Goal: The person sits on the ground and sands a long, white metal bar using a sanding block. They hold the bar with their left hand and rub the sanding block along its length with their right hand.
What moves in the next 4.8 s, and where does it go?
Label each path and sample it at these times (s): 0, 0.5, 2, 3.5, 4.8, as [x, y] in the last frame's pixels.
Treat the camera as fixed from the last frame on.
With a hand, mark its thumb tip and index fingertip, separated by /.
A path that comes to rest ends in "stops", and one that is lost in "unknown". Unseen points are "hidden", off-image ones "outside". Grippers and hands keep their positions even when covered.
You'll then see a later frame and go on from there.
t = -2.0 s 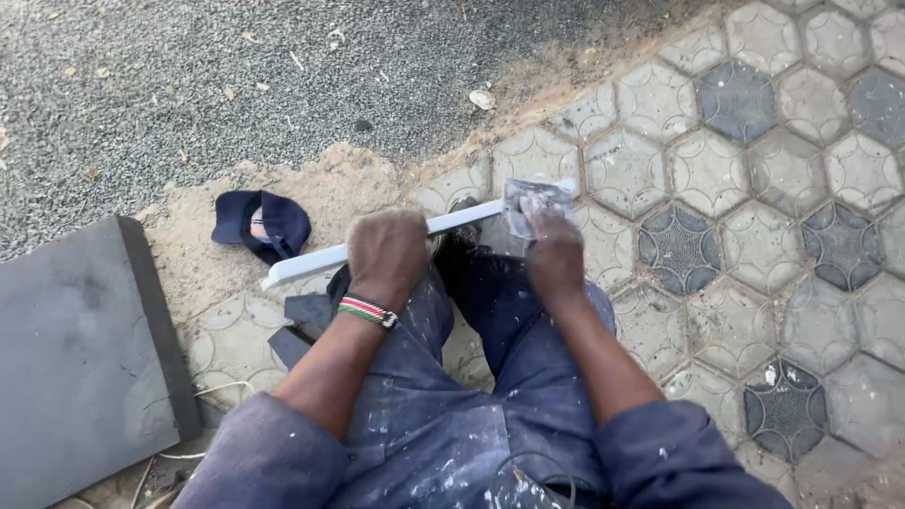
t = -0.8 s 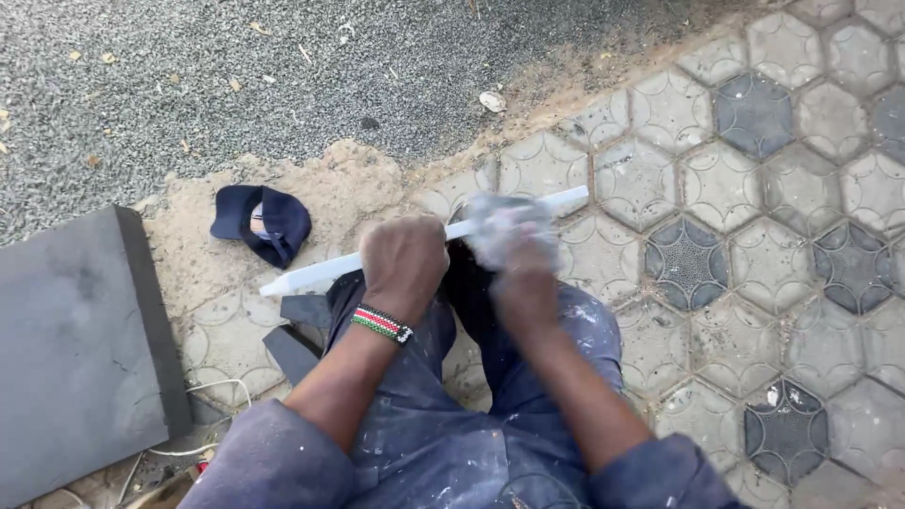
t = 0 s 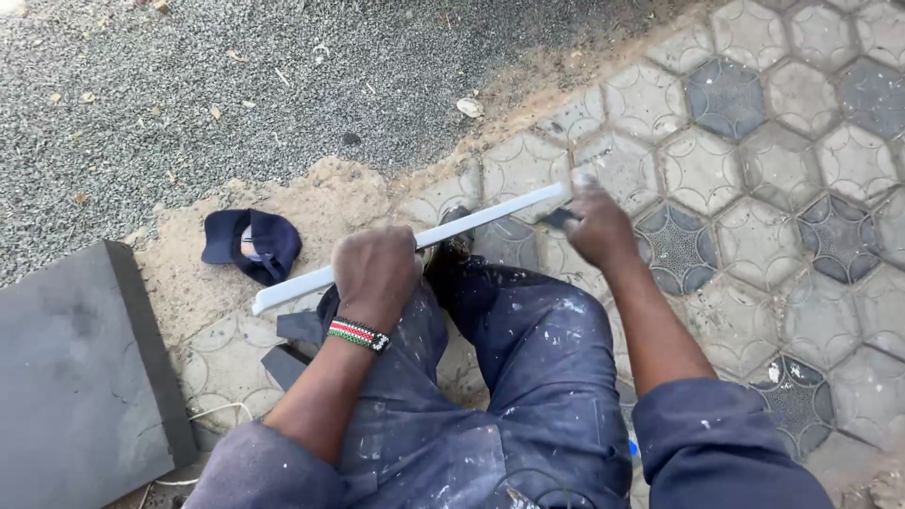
white flat panel (bar-like edge): [413, 245] [411, 248] [409, 279] [423, 277] [426, 275]
gray folded sandpaper block: [574, 202] [487, 241] [391, 307] [548, 299] [518, 280]
left hand: [405, 252]/[398, 257] [413, 239]/[410, 251] [397, 269]/[395, 256] [464, 276]/[459, 259] [473, 274]/[468, 255]
right hand: [564, 217]/[564, 210] [477, 273]/[473, 260] [395, 352]/[384, 333] [554, 345]/[556, 305] [510, 311]/[499, 294]

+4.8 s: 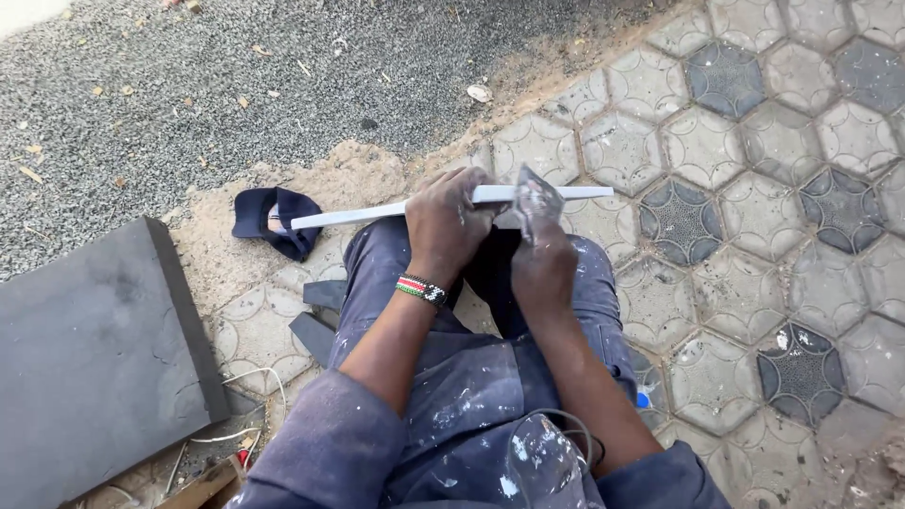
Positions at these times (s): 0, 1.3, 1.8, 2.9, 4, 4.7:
white flat panel (bar-like edge): [452, 204] [457, 195] [455, 186] [451, 190] stops
gray folded sandpaper block: [536, 202] [509, 197] [511, 211] [560, 191] [516, 187] [521, 195]
left hand: [495, 202]/[490, 183] [484, 194]/[473, 185] [482, 185]/[467, 175] [489, 195]/[468, 179] [474, 208]/[466, 190] [464, 194]/[468, 190]
right hand: [529, 230]/[519, 217] [507, 209]/[504, 187] [511, 184]/[515, 179] [548, 193]/[557, 187] [510, 200]/[518, 191] [515, 209]/[524, 206]

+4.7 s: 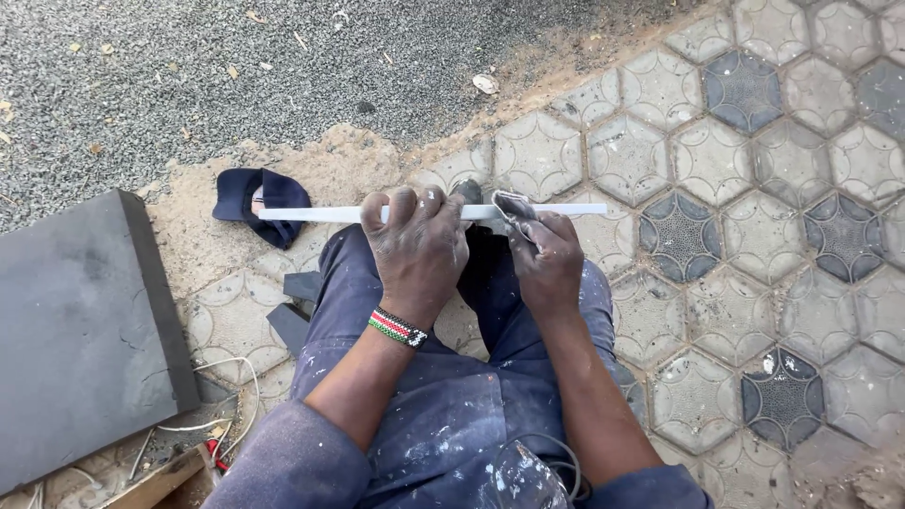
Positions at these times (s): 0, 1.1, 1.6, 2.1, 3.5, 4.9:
white flat panel (bar-like edge): [433, 212] [423, 204] [420, 215] [417, 213] [425, 222] [370, 214]
gray folded sandpaper block: [515, 213] [540, 193] [495, 209] [498, 202] [514, 207] [498, 201]
left hand: [452, 213]/[456, 210] [442, 200]/[445, 200] [447, 214]/[448, 213] [459, 218]/[454, 206] [496, 229]/[478, 205] [473, 212]/[468, 193]
right hand: [507, 228]/[517, 225] [526, 222]/[531, 224] [481, 248]/[473, 230] [463, 225]/[478, 205] [499, 229]/[503, 201] [503, 218]/[501, 188]

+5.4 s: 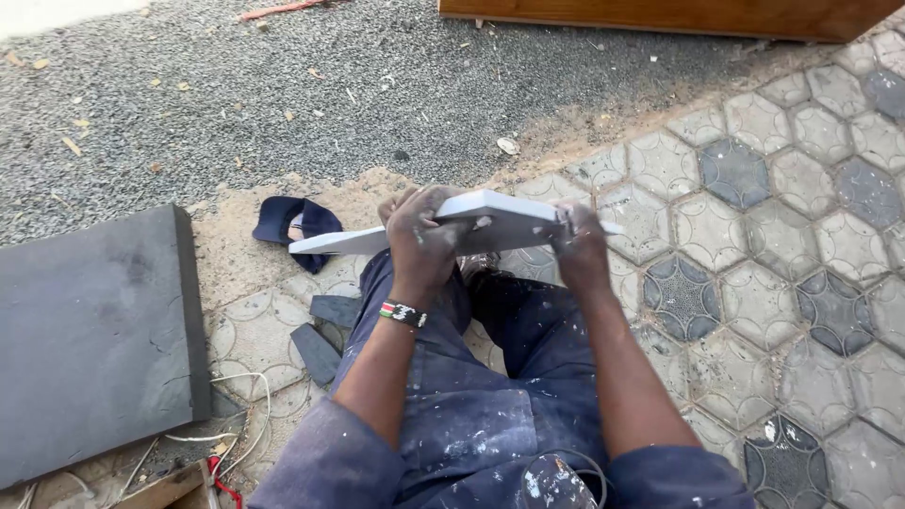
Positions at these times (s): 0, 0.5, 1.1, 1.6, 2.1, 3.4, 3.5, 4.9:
white flat panel (bar-like edge): [460, 229] [523, 253] [507, 249] [501, 244] [528, 246] [543, 238] [540, 236] [540, 227]
gray folded sandpaper block: [561, 226] [562, 251] [608, 267] [609, 253] [577, 246] [546, 249] [582, 244] [575, 225]
left hand: [476, 218]/[468, 197] [449, 232]/[460, 216] [463, 238]/[471, 227] [530, 248]/[551, 232] [484, 245]/[486, 234] [509, 252]/[511, 231] [518, 251]/[513, 230] [524, 236]/[506, 223]
right hand: [542, 227]/[546, 223] [532, 247]/[541, 234] [584, 271]/[597, 252] [609, 267]/[612, 263] [570, 257]/[565, 231] [526, 276]/[529, 256] [571, 272]/[571, 260] [575, 247]/[562, 214]

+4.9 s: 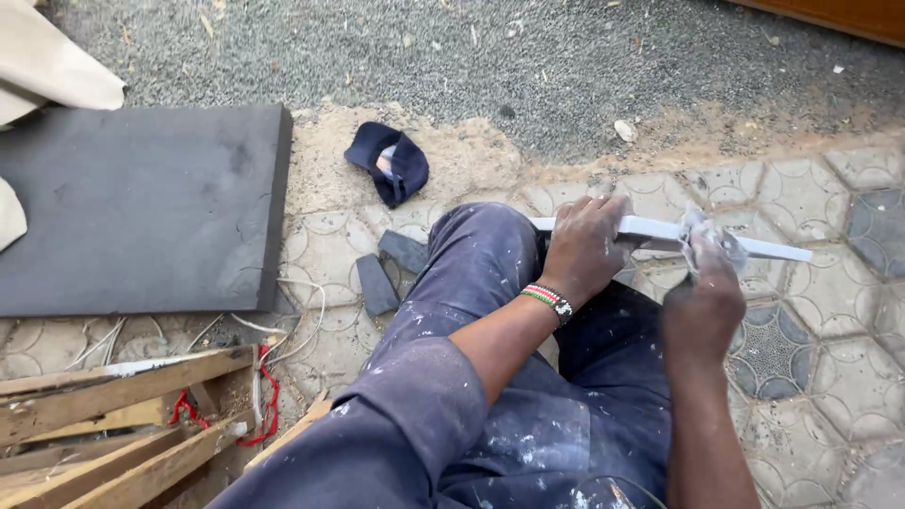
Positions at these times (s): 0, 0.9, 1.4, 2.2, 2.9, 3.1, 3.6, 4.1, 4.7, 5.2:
white flat panel (bar-like edge): [665, 236] [668, 242] [664, 241] [667, 250] [675, 252] [675, 256] [668, 254] [672, 254] [673, 253] [655, 255]
gray folded sandpaper block: [711, 246] [662, 268] [679, 263] [703, 281] [667, 276] [648, 280] [722, 285] [696, 279] [739, 287] [575, 301]
left hand: [641, 240]/[626, 221] [629, 245]/[628, 224] [636, 250]/[626, 229] [635, 257]/[628, 235] [622, 265]/[625, 239] [624, 259]/[623, 234] [634, 269]/[630, 244] [631, 267]/[625, 246] [626, 265]/[629, 244] [629, 275]/[622, 250]
right hand: [700, 270]/[699, 229] [624, 289]/[624, 259] [657, 281]/[668, 258] [659, 298]/[669, 271] [632, 305]/[641, 279] [605, 312]/[613, 278] [680, 301]/[694, 261] [663, 303]/[677, 280] [710, 301]/[718, 269] [560, 344]/[551, 300]

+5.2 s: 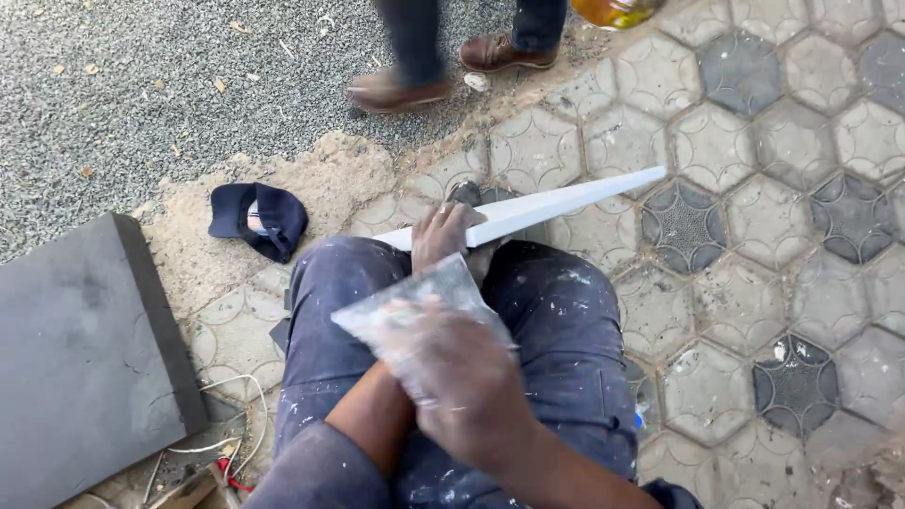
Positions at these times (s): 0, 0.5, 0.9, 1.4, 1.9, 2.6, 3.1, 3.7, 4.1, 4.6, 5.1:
gray folded sandpaper block: [420, 322] [513, 285] [510, 279] [502, 288] [490, 290] [506, 287] [506, 292] [515, 284] [513, 283] [521, 277] [523, 274]
right hand: [426, 371]/[389, 338] [496, 237]/[507, 251] [496, 219]/[507, 237] [492, 237]/[503, 253] [466, 238]/[484, 245] [499, 251]/[515, 251] [487, 239]/[502, 243] [505, 241]/[517, 245] [502, 228]/[519, 235] [515, 229]/[536, 228] [515, 219]/[531, 223]

